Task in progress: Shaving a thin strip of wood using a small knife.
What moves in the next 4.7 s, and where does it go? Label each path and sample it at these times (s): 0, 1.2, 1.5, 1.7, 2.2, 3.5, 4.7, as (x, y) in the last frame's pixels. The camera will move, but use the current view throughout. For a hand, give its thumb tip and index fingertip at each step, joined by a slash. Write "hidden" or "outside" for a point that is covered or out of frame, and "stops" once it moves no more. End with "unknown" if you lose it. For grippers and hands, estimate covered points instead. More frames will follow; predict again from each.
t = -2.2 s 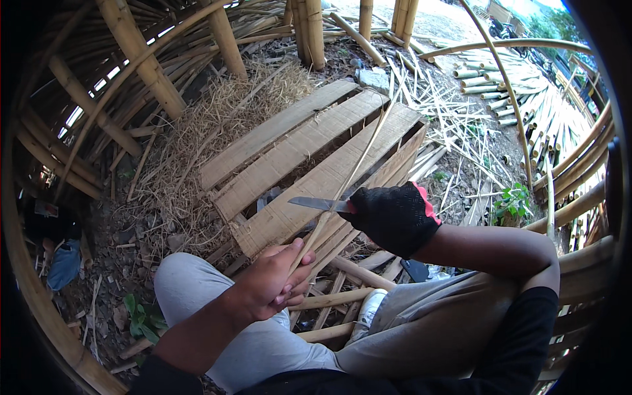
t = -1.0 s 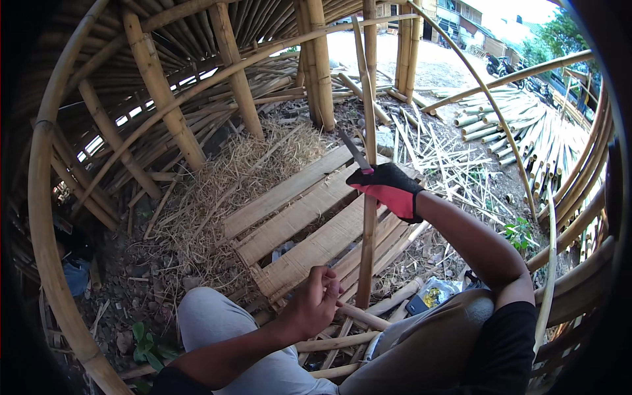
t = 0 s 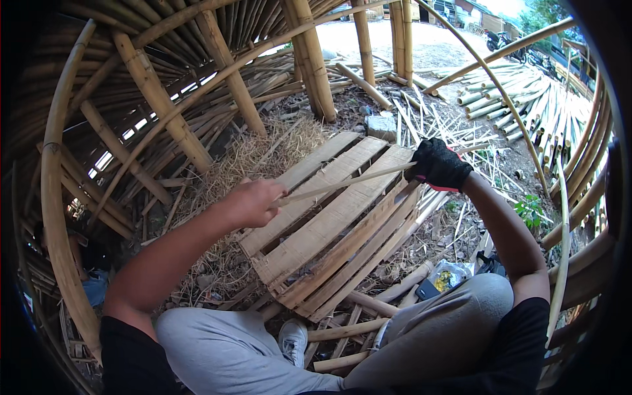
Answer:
small knife with pink handle: hidden (426, 186) (394, 198) (365, 208) (321, 286) (387, 186) (336, 246)
long thin bamboo strip: (348, 183) (323, 236) (327, 246) (325, 267) (319, 293) (311, 264) (305, 263)
left hand: (278, 209)/(284, 191) (282, 262)/(281, 283) (285, 275)/(276, 296) (294, 283)/(286, 307) (293, 309)/(283, 328) (272, 292)/(263, 319) (274, 289)/(265, 314)
right hand: (416, 174)/(412, 175) (434, 186)/(439, 185) (440, 148)/(448, 165) (374, 217)/(383, 208) (334, 299)/(340, 292) (391, 195)/(397, 193) (357, 230)/(364, 229)

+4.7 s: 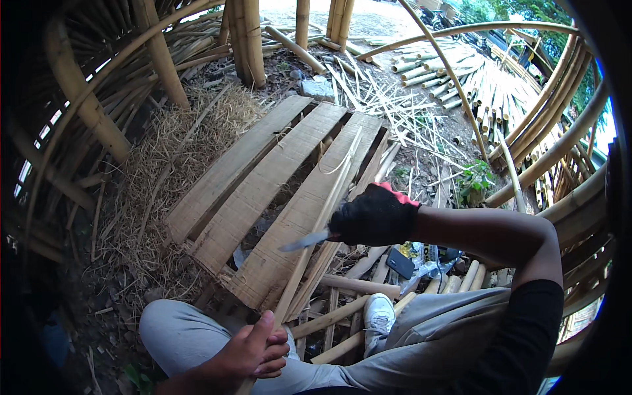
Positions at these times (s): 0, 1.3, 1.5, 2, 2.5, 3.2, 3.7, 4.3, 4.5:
small knife with pink handle: (322, 236) (347, 208) (318, 264) (343, 190) (320, 242) (304, 271) (320, 199) (313, 213) (317, 205)
long thin bamboo strip: (300, 269) (286, 268) (303, 273) (306, 272) (301, 278) (289, 264) stops
left hand: (271, 311)/(274, 345) (253, 315)/(261, 345) (274, 310)/(280, 339) (276, 310)/(282, 341) (277, 313)/(280, 343) (269, 302)/(266, 328) (269, 301)/(268, 330) (267, 306)/(267, 334) (266, 307)/(266, 334)
right hand: (347, 214)/(352, 212) (378, 221)/(367, 207) (345, 273)/(343, 263) (348, 207)/(356, 203) (333, 245)/(345, 231) (321, 267)/(333, 257) (327, 229)/(342, 220) (331, 198)/(339, 190) (330, 194)/(344, 185)

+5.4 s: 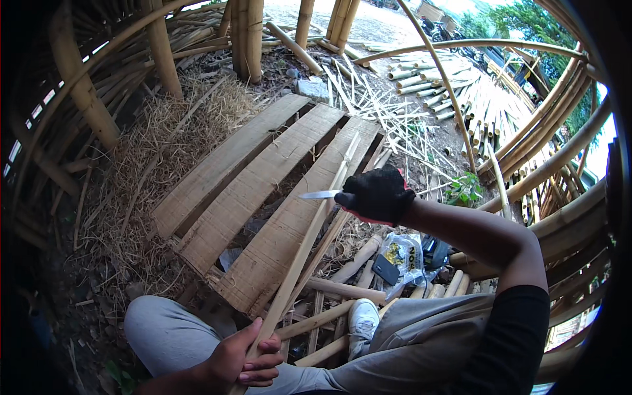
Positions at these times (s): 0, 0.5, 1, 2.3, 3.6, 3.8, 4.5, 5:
small knife with pink handle: (335, 194) (337, 207) (312, 224) (304, 265) (323, 236) (315, 250) (305, 232) (294, 243)
long thin bamboo strip: (294, 272) (295, 274) hidden (285, 278) (286, 280) (276, 278) (275, 279) (272, 282)
right hand: (344, 188)/(359, 186) (345, 207)/(360, 202) (318, 236)/(337, 235) (308, 241)/(325, 244) (323, 237)/(325, 226) (321, 242)/(326, 238) (310, 219)/(321, 209) (299, 234)/(326, 232)

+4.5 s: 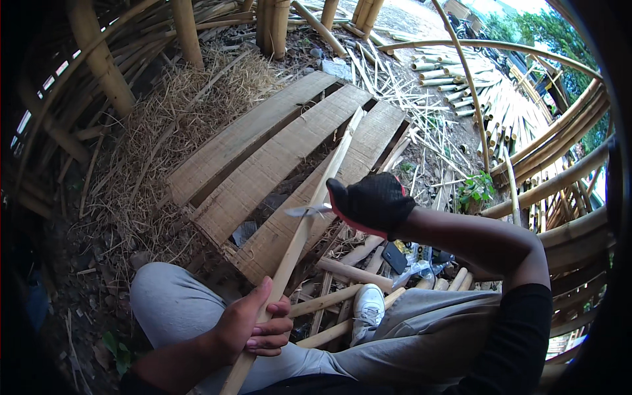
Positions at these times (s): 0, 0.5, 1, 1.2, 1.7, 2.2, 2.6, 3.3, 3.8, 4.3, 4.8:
small knife with pink handle: (324, 208) (312, 218) (348, 151) (315, 221) (337, 223) (354, 185) (380, 157) (363, 180) (402, 117) (414, 112) (421, 103)
long thin bamboo strip: (293, 253) (290, 256) (297, 248) (295, 256) (315, 265) (319, 257) (320, 258) (309, 251) (300, 245) (304, 219) (305, 188)
left hand: (271, 277)/(271, 314) (269, 282)/(268, 318) (271, 282)/(271, 317) (268, 288)/(268, 322) (289, 292)/(304, 324) (287, 295)/(290, 327) (289, 296)/(291, 329) unknown
right hand: (331, 195)/(341, 187) (319, 209)/(343, 211) (355, 146)/(370, 167) (314, 222)/(348, 232) (343, 230)/(366, 229) (362, 200)/(379, 199) (375, 178)/(390, 175) (372, 186)/(387, 191) (404, 131)/(407, 136) (415, 123)/(405, 111) (412, 123)/(402, 110)

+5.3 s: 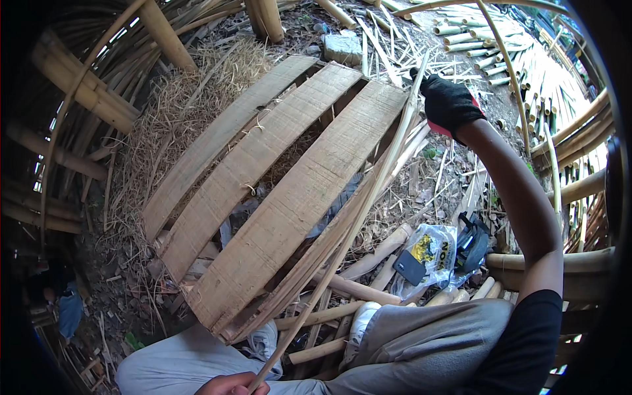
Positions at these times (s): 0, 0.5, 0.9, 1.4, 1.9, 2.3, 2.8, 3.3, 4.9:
small knife with pink handle: (427, 60) (434, 34) (334, 192) (320, 248) (322, 163) (323, 99) (329, 147) (305, 189) (318, 166)
long thin bamboo strip: (350, 239) (322, 299) (308, 355) (293, 333) (288, 311) (257, 321) (249, 304) (250, 302) (252, 309)
left hand: (242, 381)/outside (260, 373)/(274, 384) (277, 357)/(302, 386) (273, 339)/(287, 363) (252, 338)/(263, 365) (231, 334)/(243, 358) (233, 312)/(241, 342) (236, 306)/(241, 337) (240, 312)/(246, 339)
right hand: (417, 92)/(420, 89) (447, 85)/(434, 56) (358, 222)/(358, 183) (333, 246)/(330, 231) (331, 202)/(345, 189) (329, 133)/(339, 139) (335, 157)/(350, 177) (320, 179)/(344, 214) (312, 173)/(339, 215)

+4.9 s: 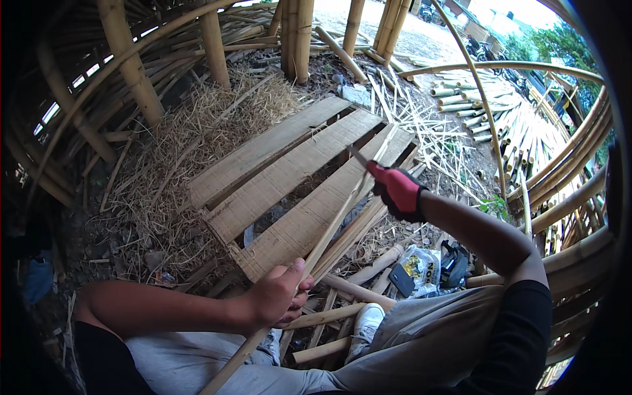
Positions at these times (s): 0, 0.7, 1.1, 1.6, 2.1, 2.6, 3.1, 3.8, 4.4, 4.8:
small knife with pink handle: (367, 164) (376, 162) (361, 173) (400, 144) (352, 208) (389, 147) (363, 167) (381, 171) (377, 167) (382, 152)
long thin bamboo strip: (316, 255) (314, 253) (314, 254) (317, 255) (315, 256) (317, 252) (327, 253) (317, 249) (318, 246) (311, 243)
left hand: (304, 259)/(302, 288) (299, 261)/(301, 290) (301, 262)/(301, 290) (302, 265)/(302, 294) (301, 264)/(300, 292) (301, 261)/(302, 291) (303, 265)/(315, 303) (296, 267)/(292, 297) (295, 268)/(291, 298) (289, 263)/(286, 295)
right hand: (363, 168)/(375, 199) (371, 173)/(381, 205) (376, 167)/(380, 196) (399, 154)/(396, 175) (371, 198)/(380, 219) (385, 157)/(377, 171) (361, 177)/(359, 180) (390, 171)/(395, 192) (385, 171)/(393, 188) (381, 159)/(390, 178)

